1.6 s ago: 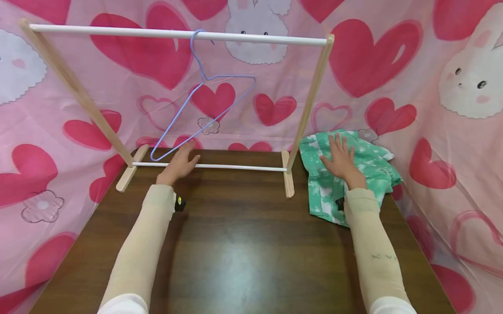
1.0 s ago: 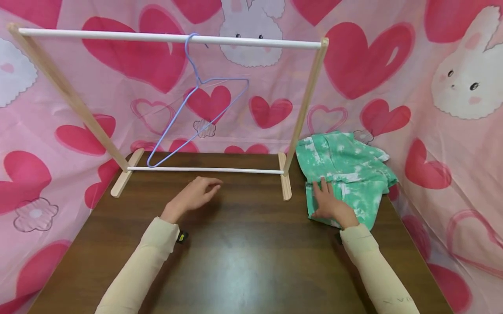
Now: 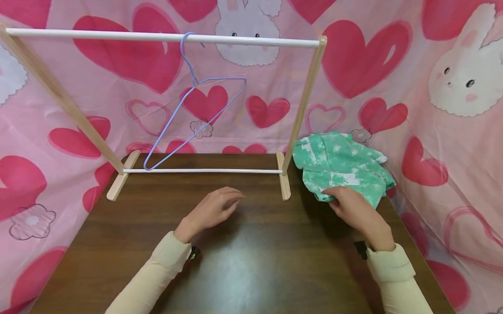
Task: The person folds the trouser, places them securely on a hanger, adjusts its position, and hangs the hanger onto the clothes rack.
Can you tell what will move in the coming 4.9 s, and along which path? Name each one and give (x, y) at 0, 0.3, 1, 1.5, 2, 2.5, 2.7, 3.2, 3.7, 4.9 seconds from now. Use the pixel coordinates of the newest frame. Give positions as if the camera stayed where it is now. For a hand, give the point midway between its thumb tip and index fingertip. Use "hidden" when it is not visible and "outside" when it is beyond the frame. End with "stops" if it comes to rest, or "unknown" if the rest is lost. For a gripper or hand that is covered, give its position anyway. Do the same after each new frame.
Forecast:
green and white tie-dye trousers: (343, 167) (339, 173) (337, 169) (336, 168) (332, 178) (330, 180) (334, 173) (305, 173) (287, 180) (291, 199)
left hand: (241, 203) (256, 195) (314, 198) (318, 185) (324, 182) (298, 163) (298, 169) (247, 154) (216, 156) (212, 182)
right hand: (329, 203) (326, 204) (317, 200) (331, 191) (344, 187) (303, 211) (299, 191) (288, 194) (309, 189) (304, 223)

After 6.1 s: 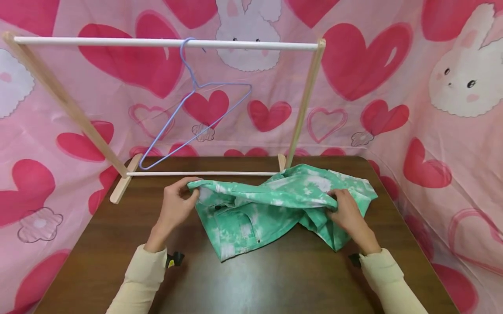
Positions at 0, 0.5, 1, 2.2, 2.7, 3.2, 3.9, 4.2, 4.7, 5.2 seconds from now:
green and white tie-dye trousers: (283, 202) (278, 201) (267, 182) (262, 209) (240, 204) (239, 218) (233, 214) (228, 214) (232, 221) (229, 222)
left hand: (199, 184) (195, 184) (154, 150) (163, 188) (110, 174) (128, 193) (106, 183) (103, 186) (107, 203) (92, 201)
right hand: (330, 203) (350, 195) (390, 152) (397, 191) (422, 166) (393, 193) (425, 188) (404, 184) (410, 216) (436, 201)

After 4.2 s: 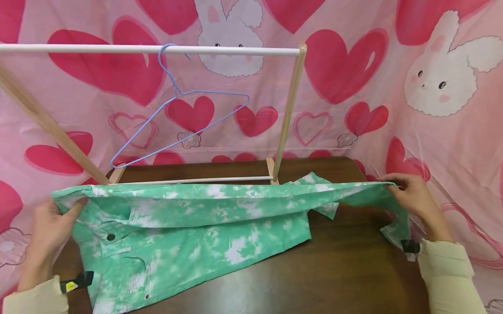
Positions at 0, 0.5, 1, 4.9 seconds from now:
left hand: (80, 199) (85, 218) (68, 216) (64, 220)
right hand: (388, 183) (395, 213) (417, 197) (378, 191)

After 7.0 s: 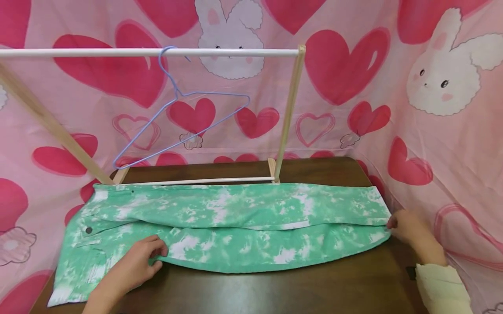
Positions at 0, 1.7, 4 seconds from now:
green and white tie-dye trousers: (220, 225) (222, 245) (219, 235)
left hand: (162, 263) (122, 290) (139, 273)
right hand: (392, 232) (329, 280) (365, 182)

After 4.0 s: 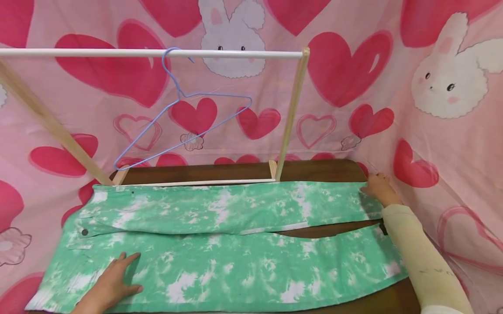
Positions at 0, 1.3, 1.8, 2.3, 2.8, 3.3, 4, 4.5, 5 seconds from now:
left hand: (139, 275) (118, 298) (141, 206) (148, 196) (145, 184) (155, 200) (157, 225) (147, 234) (143, 240)
right hand: (367, 184) (336, 195) (306, 190) (294, 186) (296, 182) (294, 185) (314, 227) (385, 255) (386, 246)

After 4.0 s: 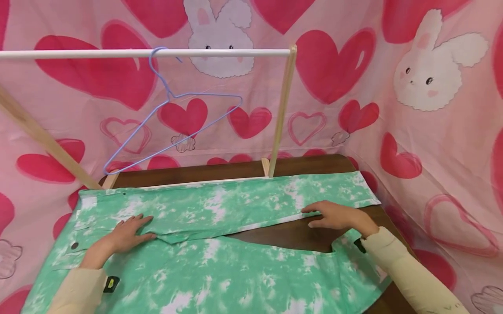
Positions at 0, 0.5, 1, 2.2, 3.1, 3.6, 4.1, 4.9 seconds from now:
green and white tie-dye trousers: (211, 239) (210, 239) (212, 239) (213, 240) (215, 240) (214, 240) (198, 237) (198, 237)
left hand: (151, 229) (141, 239) (137, 245) (116, 291) outside outside outside (132, 222)
right hand: (308, 222) (377, 245) (378, 237) (291, 267) (271, 249) (226, 216) (226, 216) unknown

